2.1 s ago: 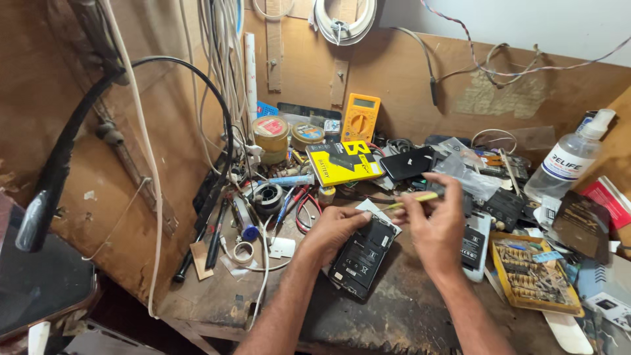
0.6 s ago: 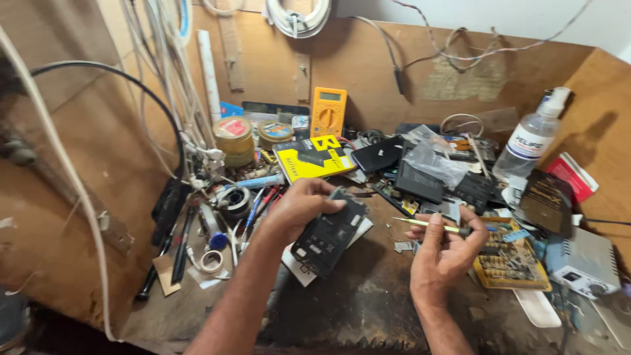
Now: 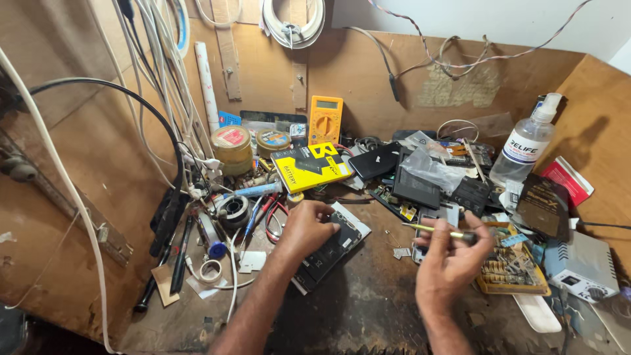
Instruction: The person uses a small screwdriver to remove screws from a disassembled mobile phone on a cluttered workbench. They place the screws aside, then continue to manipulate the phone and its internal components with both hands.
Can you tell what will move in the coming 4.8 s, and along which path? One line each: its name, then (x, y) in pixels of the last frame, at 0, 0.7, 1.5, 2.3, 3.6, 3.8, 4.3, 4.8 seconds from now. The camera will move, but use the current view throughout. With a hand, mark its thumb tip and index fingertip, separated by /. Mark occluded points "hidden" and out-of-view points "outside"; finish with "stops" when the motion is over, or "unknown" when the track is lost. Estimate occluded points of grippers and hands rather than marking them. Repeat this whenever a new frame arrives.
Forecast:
small yellow screwdriver: (445, 232) (485, 258) (499, 264) (533, 288) (461, 259) (458, 259) (452, 253) (472, 252)
silver phone with black battery: (440, 223) (440, 223) (438, 240) (494, 243) stops
left hand: (336, 228)/(329, 211) (393, 234)/(394, 229) (425, 241)/(410, 247) (477, 251)/(467, 242) (392, 267)/(392, 259) (386, 268)/(389, 261) (379, 270)/(385, 261) (378, 272)/(386, 261)
right hand: (442, 223)/(465, 216) (468, 243)/(483, 252) (486, 249)/(491, 255) (514, 270)/(523, 274) (457, 251)/(460, 242) (450, 261)/(449, 251) (452, 256)/(442, 236) (461, 250)/(450, 242)

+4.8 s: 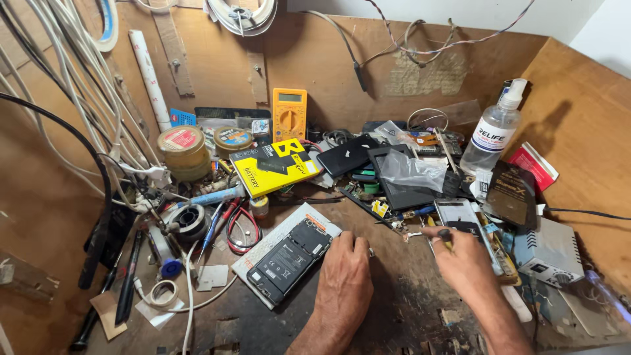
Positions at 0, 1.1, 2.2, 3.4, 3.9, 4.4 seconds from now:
small yellow screwdriver: (446, 240) (425, 238) (416, 239) (384, 230) (333, 227) (335, 226)
left hand: (355, 268)/(362, 257) (354, 266)/(362, 237) (354, 264)/(362, 236) (319, 272)/(282, 228) (322, 263)/(286, 217) (323, 263)/(286, 220)
right hand: (436, 239)/(425, 231) (410, 241)/(406, 237) (395, 240)/(401, 239) (366, 232)/(371, 233) (327, 231)/(330, 229) (323, 232)/(327, 229)

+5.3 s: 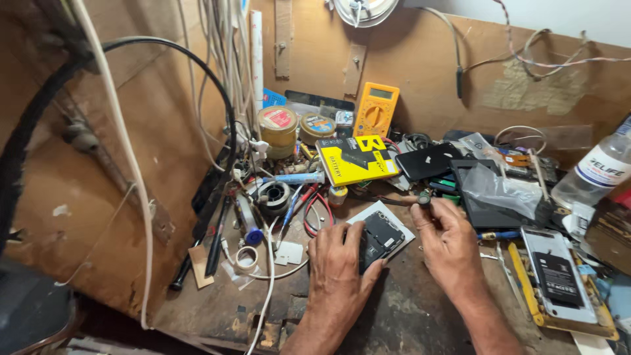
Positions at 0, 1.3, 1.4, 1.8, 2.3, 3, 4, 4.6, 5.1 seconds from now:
black opened phone: (367, 247) (368, 245) (368, 245) (368, 245) (369, 244) (367, 244) (365, 243) (360, 236) (358, 236)
small yellow screwdriver: (424, 201) (410, 216) (410, 216) (400, 211) (397, 207) (400, 205) (400, 198) (465, 216) (487, 254)
left hand: (379, 265)/(358, 222) (382, 264)/(358, 224) (382, 263)/(359, 223) (383, 264)/(360, 224) (382, 264)/(359, 224) (380, 262)/(359, 224) (379, 263)/(356, 224) (374, 256)/(351, 215) (370, 255)/(350, 214)
right hand: (414, 210)/(412, 207) (401, 222)/(418, 193) (400, 222)/(418, 193) (388, 210)/(402, 201) (388, 214)/(395, 199) (386, 213)/(396, 200) (384, 214)/(400, 207) (466, 210)/(486, 196) (474, 251)/(483, 257)

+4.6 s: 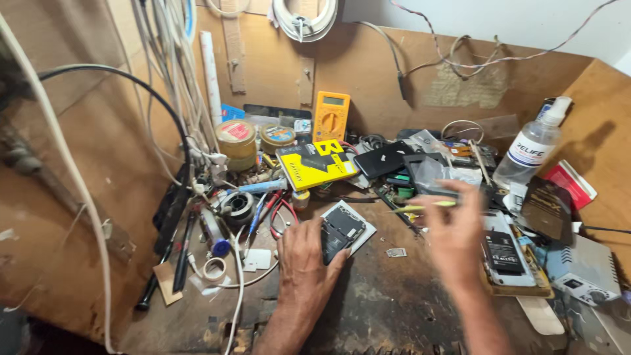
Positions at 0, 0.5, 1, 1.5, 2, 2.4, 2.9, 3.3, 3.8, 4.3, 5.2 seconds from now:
small yellow screwdriver: (422, 206) (449, 240) (425, 248) (433, 241) (418, 245) (434, 252) (449, 236) (436, 243) (439, 236) (455, 240) (464, 248)
small metal SIM tray: (396, 252) (396, 252) (394, 256) (400, 249) (401, 253) (412, 269) stops
right hand: (422, 200)/(438, 186) (437, 238)/(446, 243) (405, 251)/(413, 243) (417, 242)/(420, 239) (403, 252)/(415, 251) (418, 257)/(423, 252) (432, 237)/(439, 235) (427, 246)/(426, 241) (434, 240)/(430, 222) (446, 242)/(432, 237) (455, 247)/(442, 241)

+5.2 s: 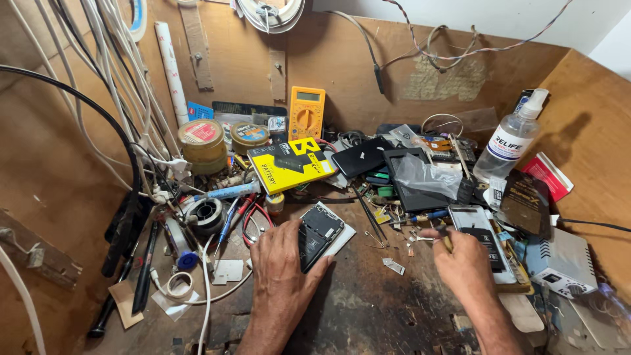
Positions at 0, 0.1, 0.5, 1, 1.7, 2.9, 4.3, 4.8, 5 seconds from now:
small yellow screwdriver: (447, 242) (439, 243) (451, 242) (456, 235) (451, 236) (445, 232) (433, 224) (439, 223) (433, 225)
right hand: (438, 241)/(425, 235) (432, 248)/(420, 238) (441, 242)/(432, 234) (447, 242)/(434, 239) (441, 237)/(427, 232) (429, 234)/(427, 232) (424, 223)/(412, 210) (431, 224)/(420, 218) (424, 227)/(413, 219)

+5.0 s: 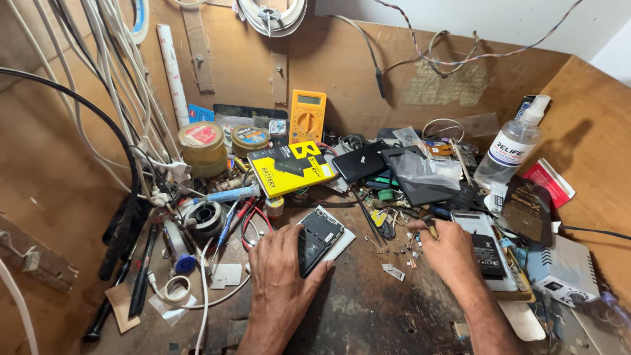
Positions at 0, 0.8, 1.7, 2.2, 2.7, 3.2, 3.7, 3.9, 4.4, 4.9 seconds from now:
small yellow screwdriver: (433, 230) (438, 231) (447, 229) (446, 229) (450, 236) (454, 237) (445, 240) (445, 243) (454, 243) (438, 257)
yellow and white sticker scrap: (379, 218) (379, 218) (421, 230) (429, 236) (427, 237) (440, 235) (427, 237) stops
small dark phone circuit board: (387, 230) (387, 230) (411, 236) (410, 236) (416, 233) (414, 245) stops
right hand: (424, 232)/(413, 223) (427, 230)/(416, 227) (424, 233)/(434, 239) (424, 233)/(436, 236) (427, 247)/(439, 247) (431, 237)/(444, 240) (424, 246)/(435, 244) (425, 251)/(439, 252) (433, 246)/(444, 245) (424, 255)/(434, 261)

